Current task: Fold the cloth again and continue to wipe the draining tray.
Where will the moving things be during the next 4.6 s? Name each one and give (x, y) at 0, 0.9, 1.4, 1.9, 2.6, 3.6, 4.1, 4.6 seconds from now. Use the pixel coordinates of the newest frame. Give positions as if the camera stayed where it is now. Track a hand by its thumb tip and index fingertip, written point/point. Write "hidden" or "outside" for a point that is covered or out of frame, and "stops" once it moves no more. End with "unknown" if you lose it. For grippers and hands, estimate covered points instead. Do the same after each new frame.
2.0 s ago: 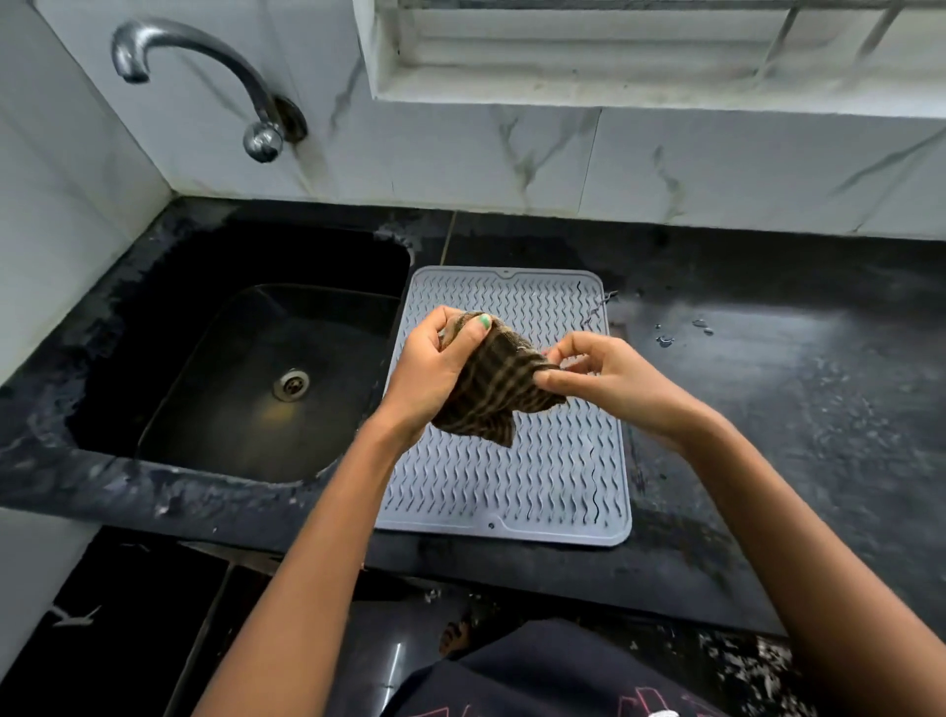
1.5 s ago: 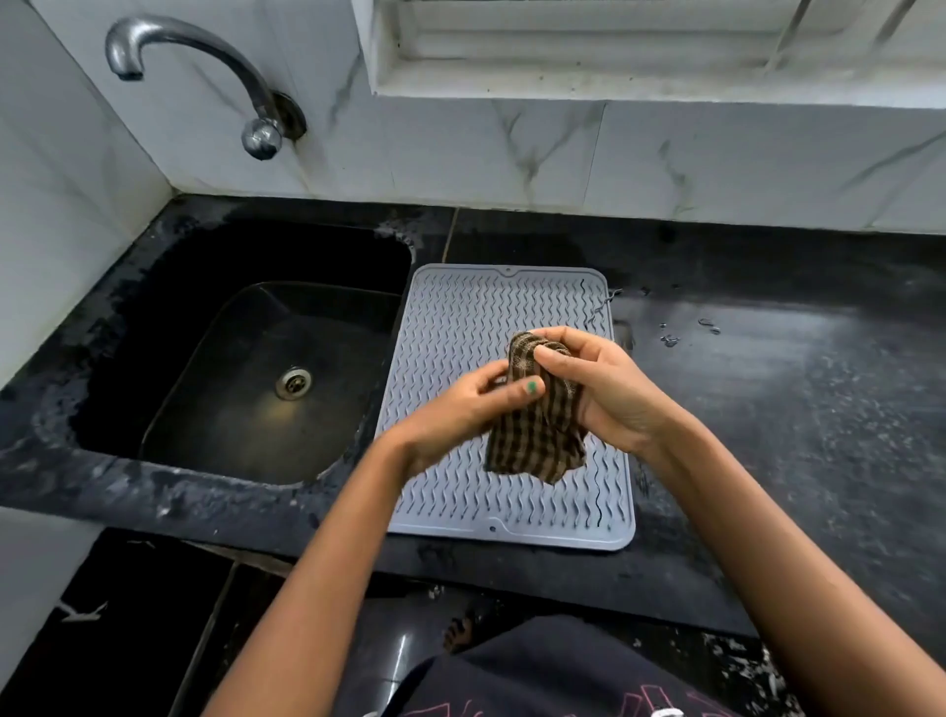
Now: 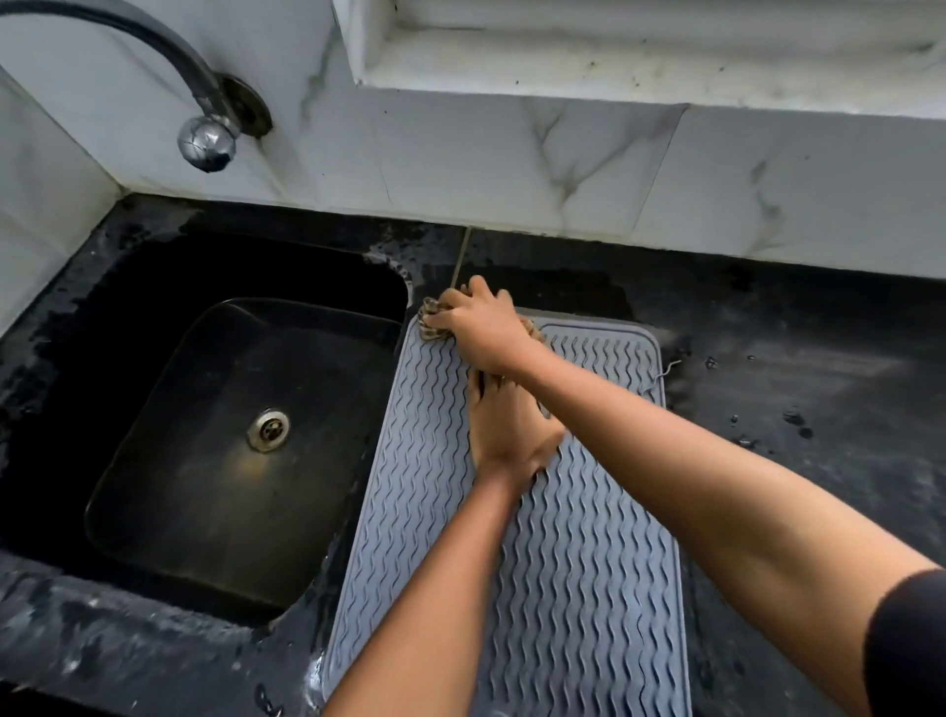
brown checkered cloth: (436, 318) (555, 320) (723, 314) (687, 334) (671, 529) outside outside (339, 689)
left hand: (558, 391)/(524, 342) (560, 388)/(524, 333) (609, 421)/(616, 389) (639, 405)/(635, 358) (628, 403)/(626, 354) (626, 464)/(626, 407) (603, 490)/(606, 438) (431, 507)/(419, 434)
right hand: (465, 328)/(428, 314) (581, 341)/(544, 325) (749, 349)/(708, 324) (711, 363)/(681, 338) (698, 572)/(651, 529) (674, 621)/(641, 584) outside (374, 692)/(341, 681)

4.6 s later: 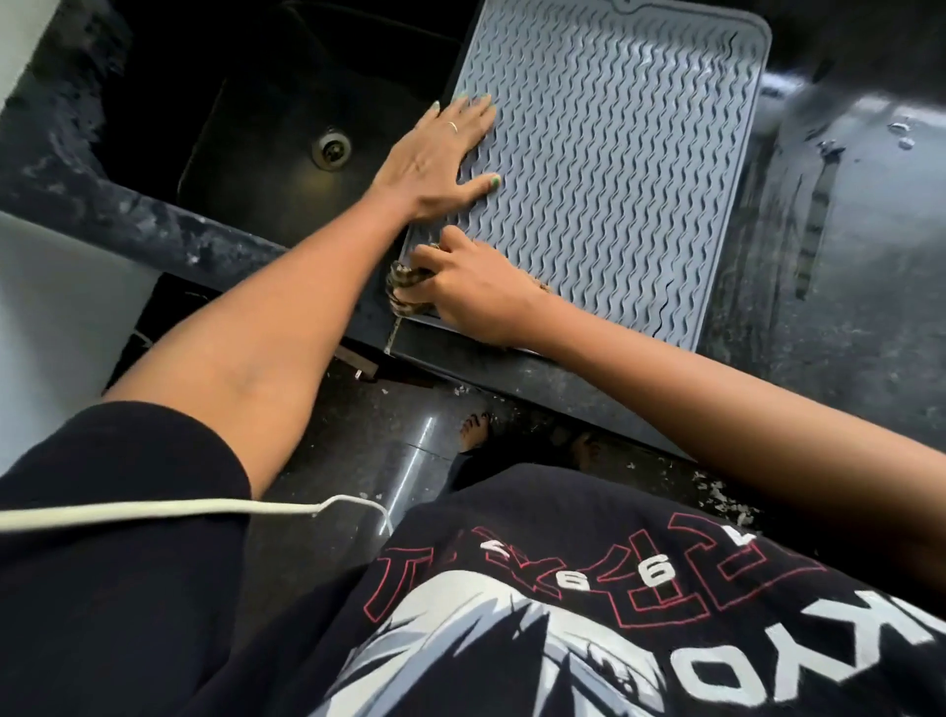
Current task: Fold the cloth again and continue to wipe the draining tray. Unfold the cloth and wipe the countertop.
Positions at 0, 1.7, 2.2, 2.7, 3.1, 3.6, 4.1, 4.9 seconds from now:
brown checkered cloth: (406, 287) (484, 68) (482, 56) outside (648, 78) (600, 49) outside (512, 7)
right hand: (435, 290)/(407, 287) (520, 60)/(510, 47) (505, 57)/(505, 43) outside (659, 41)/outside (645, 3)/outside (525, 78)/outside (552, 104)/(557, 67)

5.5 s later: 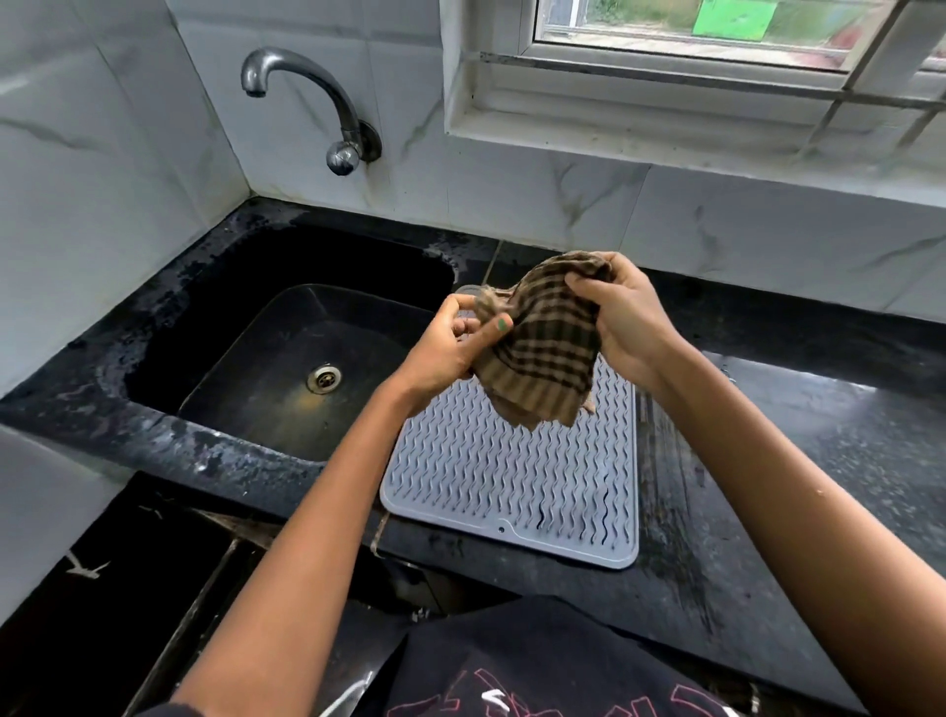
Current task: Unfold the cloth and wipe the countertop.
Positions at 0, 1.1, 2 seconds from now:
brown checkered cloth: (540, 343) (570, 305) (714, 606)
left hand: (511, 315)/(496, 309) (544, 279)/(541, 268) (706, 626)/(693, 544)
right hand: (566, 281)/(567, 264) (647, 310)/(648, 308) (709, 630)/(702, 555)

